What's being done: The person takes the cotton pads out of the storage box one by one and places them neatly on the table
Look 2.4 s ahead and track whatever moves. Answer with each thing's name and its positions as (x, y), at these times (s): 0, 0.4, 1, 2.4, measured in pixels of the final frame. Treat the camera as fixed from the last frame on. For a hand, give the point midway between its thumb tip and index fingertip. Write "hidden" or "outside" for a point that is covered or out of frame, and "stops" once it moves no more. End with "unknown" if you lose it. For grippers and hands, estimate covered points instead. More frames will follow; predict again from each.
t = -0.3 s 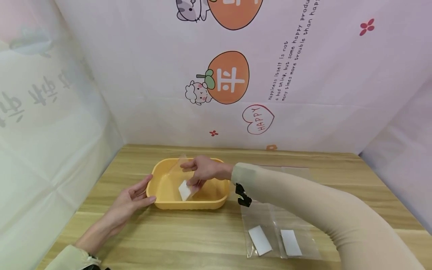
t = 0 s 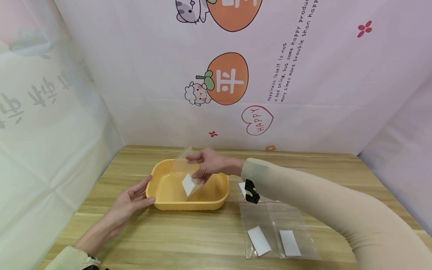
white cotton pad in clear zip bag: (188, 176) (205, 168) (247, 178) (324, 231)
right hand: (193, 169) (211, 160) (255, 170) (330, 220)

